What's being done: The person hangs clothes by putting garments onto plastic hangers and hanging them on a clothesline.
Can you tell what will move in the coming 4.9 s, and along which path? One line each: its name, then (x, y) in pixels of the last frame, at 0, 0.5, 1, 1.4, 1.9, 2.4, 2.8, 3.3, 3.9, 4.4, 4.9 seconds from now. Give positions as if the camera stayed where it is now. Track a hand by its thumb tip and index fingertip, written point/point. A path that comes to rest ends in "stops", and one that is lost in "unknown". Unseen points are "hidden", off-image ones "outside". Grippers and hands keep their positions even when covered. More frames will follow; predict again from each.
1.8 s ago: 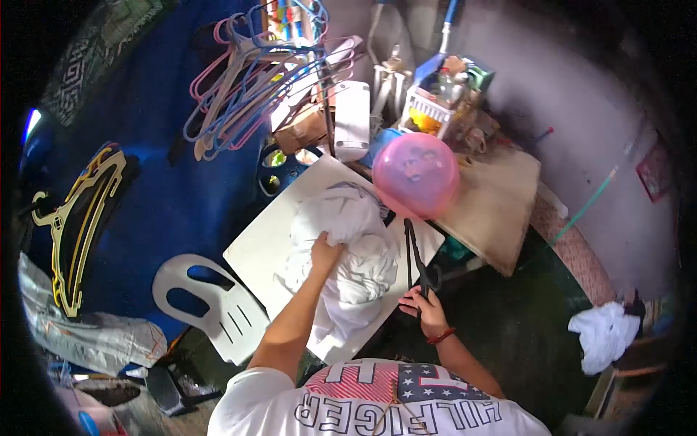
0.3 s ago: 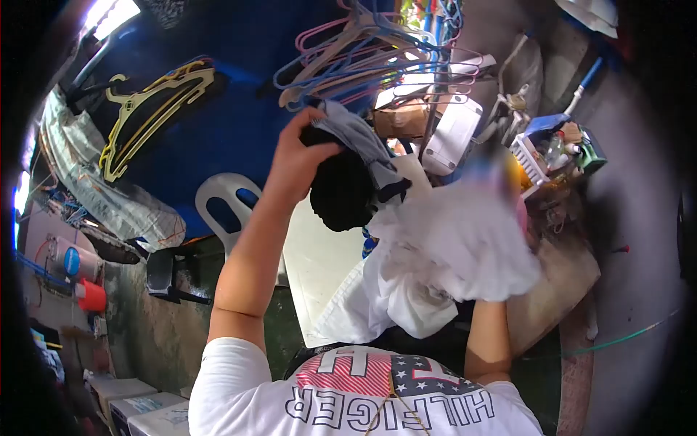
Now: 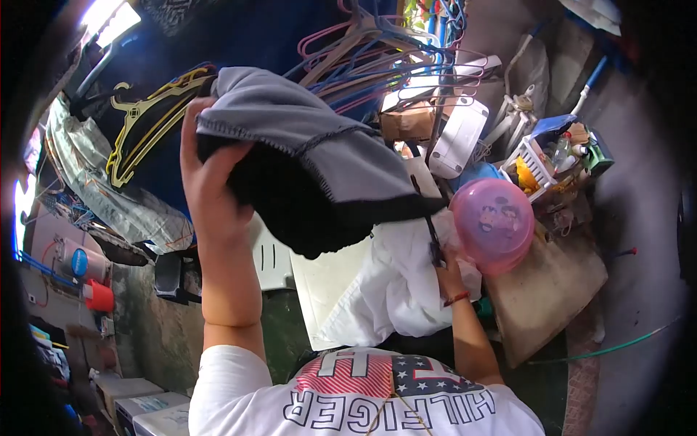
white laundry bundle: (397, 283) (476, 273) (456, 298) (398, 280) (391, 311) stops
black plastic hanger: (431, 229) (605, 271) (627, 285) (446, 222) (429, 258) (425, 236) (420, 260) (475, 237) (425, 256) (394, 269) (444, 238)
black shorts with white trim: (294, 207) (352, 243) (310, 251) (310, 251) (330, 275) (290, 274) (356, 266) (345, 267) (320, 287) (355, 296) (340, 298)
gray-blue garment with black trim: (316, 136) (371, 236) (342, 225) (332, 219) (317, 287) stops
blue and orange striped garment: (373, 250) (373, 250) (392, 234) (346, 211) (351, 217) stops
left hand: (248, 139)/(222, 97) (349, 229)/(342, 215) (379, 246)/(380, 225) (339, 230)/(327, 212) (338, 273)/(329, 273) (300, 217)/(322, 208) (366, 269)/(363, 248) (308, 249)/(323, 226) (346, 236)/(344, 228) (363, 261)/(358, 248) (375, 262)/(370, 245)
right hand: (437, 263)/(440, 247) (529, 293)/(522, 280) (527, 268)/(539, 263) (441, 234)/(443, 226) (413, 282)/(419, 282) (399, 282)/(404, 260) (400, 274)/(406, 260) (462, 274)/(472, 253) (446, 282)/(444, 272) (412, 287)/(415, 280) (393, 273)/(394, 268)

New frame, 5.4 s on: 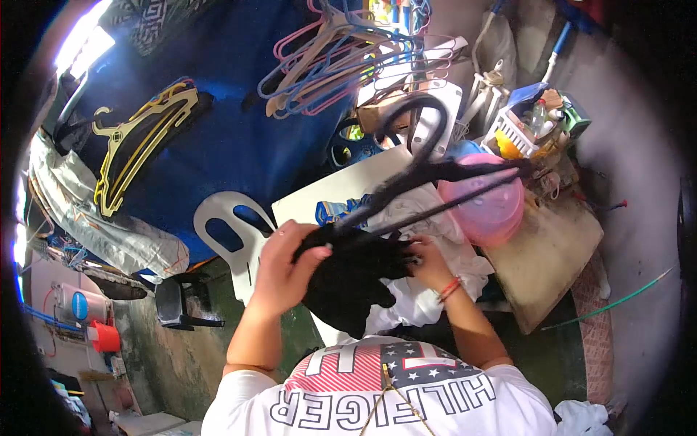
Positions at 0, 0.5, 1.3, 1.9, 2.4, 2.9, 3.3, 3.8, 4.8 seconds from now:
black plastic hanger: (419, 180) (383, 237) (332, 254) (183, 402) (147, 419) (108, 384) (102, 387) (87, 366) (72, 367)
black shorts with white trim: (354, 278) (392, 262) (346, 306) (202, 423) (166, 429) (119, 386) (113, 387) (94, 368) (74, 365)
left hand: (328, 251)/(317, 234) (295, 283)/(290, 265) (281, 313)/(267, 288) (178, 435)/(170, 430) outside (125, 422)/(123, 418) (121, 416)/(120, 416) (98, 394)/(97, 393) unknown
right hand: (410, 266)/(404, 252) (490, 241)/(486, 227) (451, 251)/(446, 232) (242, 367)/(233, 358) (149, 389)/(150, 383) (103, 348)/(106, 346) (92, 354)/(94, 352) (85, 341)/(86, 338) (67, 345)/(68, 347)

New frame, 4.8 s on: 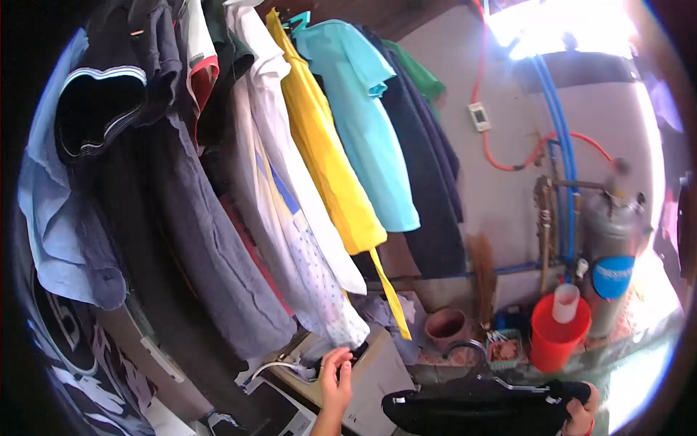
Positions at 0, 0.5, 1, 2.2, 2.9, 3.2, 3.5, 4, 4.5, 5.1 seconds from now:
black plastic hanger: (481, 384) (483, 300) (464, 273) hidden hidden hidden hidden hidden hidden hidden
black shorts with white trim: (485, 412) (491, 316) (484, 288) (264, 148) (206, 89) (216, 85) (224, 101) (286, 116) hidden hidden
white garment with blue dots and patches: (294, 229) (274, 212) (301, 193) (191, 233) (164, 227) (178, 217) (208, 220) (284, 212) (284, 212) hidden
white T-shirt: (300, 163) (279, 141) (354, 135) (262, 176) (262, 176) (262, 176) (262, 176) (262, 176) (262, 176) hidden
left hand: (347, 363)/(345, 351) (326, 180)/(291, 158) (323, 103)/(318, 102) (148, 107)/(138, 102) (181, 173)/(171, 153) (229, 230)/(217, 208) (244, 269)/(235, 244) (386, 372)/(367, 363) outside unknown
right hand: (571, 401)/(565, 385) (556, 269)/(544, 267) (539, 233)/(525, 237) (253, 27)/(261, 23) (205, 19)/(209, 18) (211, 23)/(223, 13) (242, 36)/(240, 11) (328, 215)/(317, 214) (438, 353)/(420, 363) unknown

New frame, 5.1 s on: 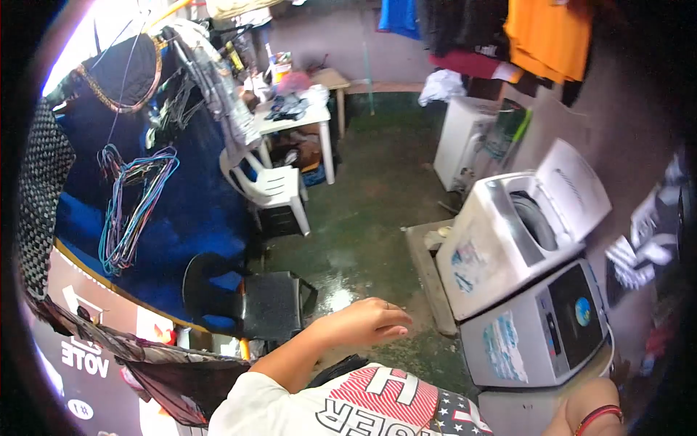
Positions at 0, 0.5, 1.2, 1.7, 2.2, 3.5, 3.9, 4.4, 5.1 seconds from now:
gray-blue garment with black trim: (285, 109) (285, 109) (285, 109) (285, 109) (285, 109) (285, 109) (293, 107) (292, 91) (295, 74)
pale yellow plastic hanger: hidden hidden hidden (243, 54) (239, 54) (305, 68) (313, 81) (304, 72) (306, 50)
black plastic hanger: hidden hidden hidden hidden hidden (305, 46) (307, 64) (305, 51) (305, 51)

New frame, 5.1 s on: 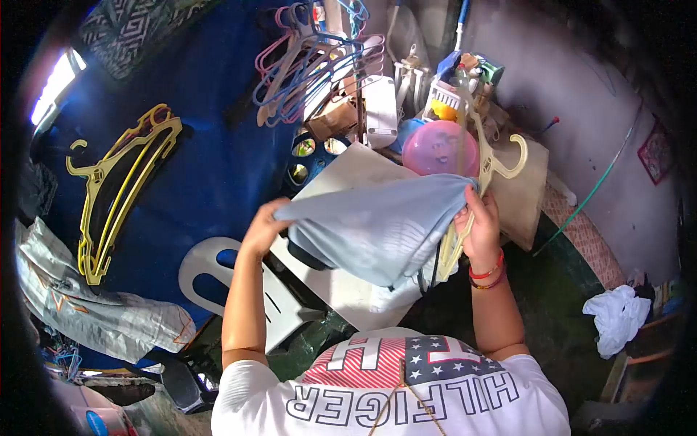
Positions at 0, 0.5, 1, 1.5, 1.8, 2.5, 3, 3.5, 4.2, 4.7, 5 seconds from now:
gray-blue garment with black trim: (376, 227) (363, 243) (378, 243) (362, 257) (391, 252) (368, 251) (371, 222) (394, 288) (392, 258) (350, 245) (373, 254)
pale yellow plastic hanger: (474, 180) (435, 185) (425, 211) (412, 238) (481, 205) (463, 210) (419, 202) (427, 237) (421, 198) (408, 249) (410, 244)
left hand: (295, 221)/(297, 210) (364, 233)/(367, 219) (319, 218)/(335, 215) (373, 294)/(366, 278) (328, 273)/(332, 269) (333, 180)/(330, 171) (322, 172)/(315, 147) (400, 246)/(399, 245) (391, 231)/(387, 224) (329, 179)/(324, 178) (379, 210)/(374, 203)
right hand: (467, 188)/(469, 180) (431, 226)/(428, 207) (434, 241)/(421, 229) (404, 248)/(401, 235) (466, 218)/(461, 207) (440, 232)/(438, 196) (400, 245)/(399, 240) (396, 262)/(397, 244) (409, 222)/(408, 215) (428, 265)/(412, 257) (406, 252)/(393, 245)

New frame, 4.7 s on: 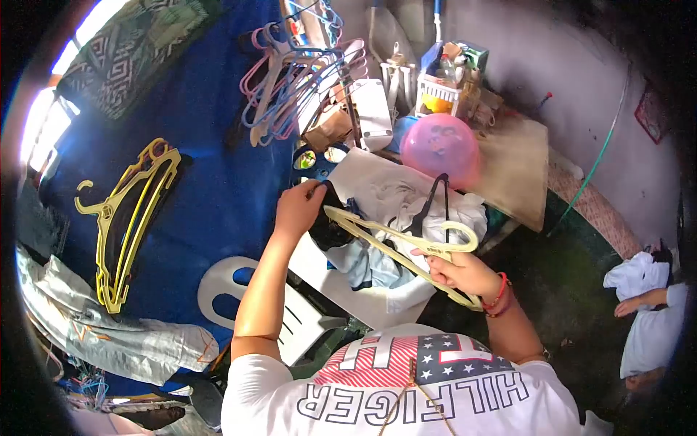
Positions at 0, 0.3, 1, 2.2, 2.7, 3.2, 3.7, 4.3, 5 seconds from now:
gray-blue garment with black trim: (354, 249) (378, 255) (377, 260) (383, 286) (372, 295) (378, 280) stops
blue and orange striped garment: (341, 223) (341, 223) (341, 223) (341, 223) (341, 223) (344, 219) (343, 206) (330, 185) (367, 211)
pale yellow plastic hanger: (408, 245) (409, 240) (442, 199) (376, 258) (384, 287) (391, 242) stops
black plastic hanger: (430, 213) (430, 213) (430, 213) (430, 213) (430, 213) (430, 213) (462, 193) (399, 213) (531, 174)
left hand: (324, 187)/(320, 187) (373, 211)/(368, 205) (359, 213)/(353, 201) (322, 273)/(309, 261) (350, 286)/(340, 278) (358, 223)/(349, 228) (327, 182)/(334, 177) (245, 161)/(263, 132) (237, 204)/(245, 211)
right hand: (429, 258)/(413, 252) (405, 249)/(392, 243) (396, 248)/(393, 238) (438, 278)/(439, 263) (429, 260)/(434, 248) (415, 277)/(418, 262) (444, 228)/(448, 213) (393, 233)/(389, 215) (494, 216)/(498, 214)

